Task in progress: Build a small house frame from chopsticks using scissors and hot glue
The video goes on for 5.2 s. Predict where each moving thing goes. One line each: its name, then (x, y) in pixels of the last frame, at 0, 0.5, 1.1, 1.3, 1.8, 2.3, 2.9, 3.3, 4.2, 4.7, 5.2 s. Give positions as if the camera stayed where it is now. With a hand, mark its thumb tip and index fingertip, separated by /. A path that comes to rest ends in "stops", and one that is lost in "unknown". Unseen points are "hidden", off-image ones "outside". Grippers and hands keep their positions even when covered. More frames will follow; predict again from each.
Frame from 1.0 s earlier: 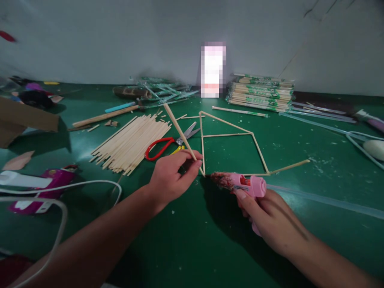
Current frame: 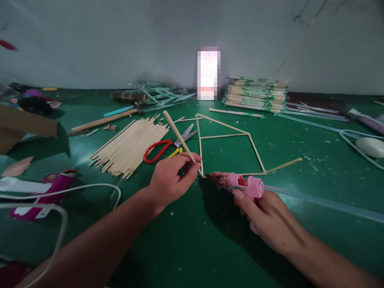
pink hot glue gun: (241, 186) (241, 186) (242, 185) (241, 185) (241, 184) (256, 176) (260, 170) (254, 172) (254, 174) (255, 175) (288, 178)
wooden chopstick: (183, 143) (191, 146) (193, 146) (193, 146) (197, 144) (207, 145) (200, 144) (202, 149) (205, 149) (207, 151) (228, 151)
left hand: (197, 165)/(199, 162) (202, 169)/(204, 166) (202, 170)/(206, 167) (202, 169)/(206, 166) (204, 170)/(207, 168) (206, 170)/(207, 166) (206, 171)/(205, 170) (206, 173)/(208, 172) (207, 174)/(209, 172) (207, 173)/(210, 172) (210, 173)/(212, 170)
right hand: (235, 189)/(236, 205) (234, 190)/(229, 197) (236, 190)/(232, 203) (235, 189)/(230, 200) (235, 188)/(230, 199) (252, 183)/(248, 200) (257, 168)/(237, 176) (250, 173)/(238, 185) (248, 176)/(240, 187) (249, 176)/(235, 181) unknown

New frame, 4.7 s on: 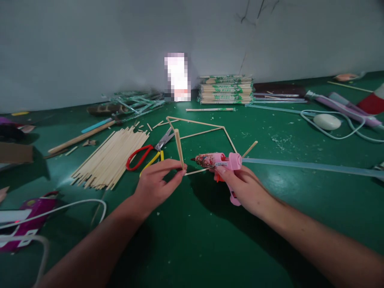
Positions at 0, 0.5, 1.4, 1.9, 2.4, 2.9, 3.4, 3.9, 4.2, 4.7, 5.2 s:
pink hot glue gun: (224, 164) (249, 162) (310, 156) (320, 167) (316, 163) stops
wooden chopstick: (180, 150) (200, 147) (219, 155) stops
left hand: (183, 171)/(186, 169) (186, 170)/(189, 168) (191, 170)/(195, 167) stops

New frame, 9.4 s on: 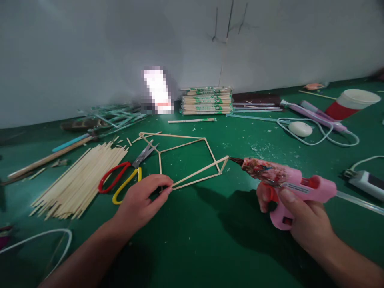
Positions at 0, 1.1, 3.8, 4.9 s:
pink hot glue gun: (287, 182) (286, 180) (275, 171) (268, 179)
wooden chopstick: (199, 171) (200, 171) (192, 177) (192, 177)
left hand: (169, 189)/(172, 186) (169, 189)/(173, 185) (148, 188)/(165, 185) (180, 228)/(169, 229)
right hand: (278, 189)/(267, 201) (278, 187)/(270, 201) (282, 169)/(300, 186) (195, 181)/(198, 208)

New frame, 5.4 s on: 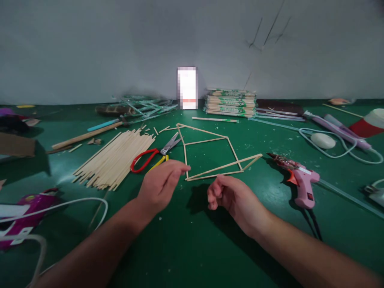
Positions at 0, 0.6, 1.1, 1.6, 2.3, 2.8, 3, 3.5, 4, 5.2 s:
left hand: (179, 171)/(190, 170) (178, 174)/(193, 171) (180, 173)/(194, 170) (180, 173)/(194, 172) (181, 174)/(192, 175) (181, 174)/(192, 174) (182, 174)/(193, 172) (184, 174)/(191, 174) (186, 174)/(193, 171) (205, 170)/(212, 163)
right hand: (218, 175)/(219, 194) (206, 175)/(206, 171) (207, 172)/(206, 171) (209, 171)/(207, 171) (210, 169)/(209, 170) (210, 169)/(209, 169) (210, 169)/(209, 170) (210, 169)/(209, 169) (210, 170)/(208, 170) (239, 190)/(236, 186)

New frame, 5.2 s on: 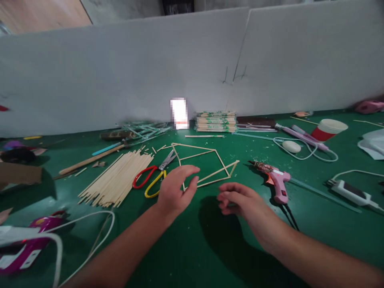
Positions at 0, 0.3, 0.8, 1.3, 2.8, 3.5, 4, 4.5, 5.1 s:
left hand: (195, 177)/(200, 172) (211, 179)/(213, 174) (210, 175)/(213, 174) stops
right hand: (222, 191)/(221, 189) (259, 157)/(257, 156) (234, 168)/(233, 168) (236, 167)/(234, 168) stops

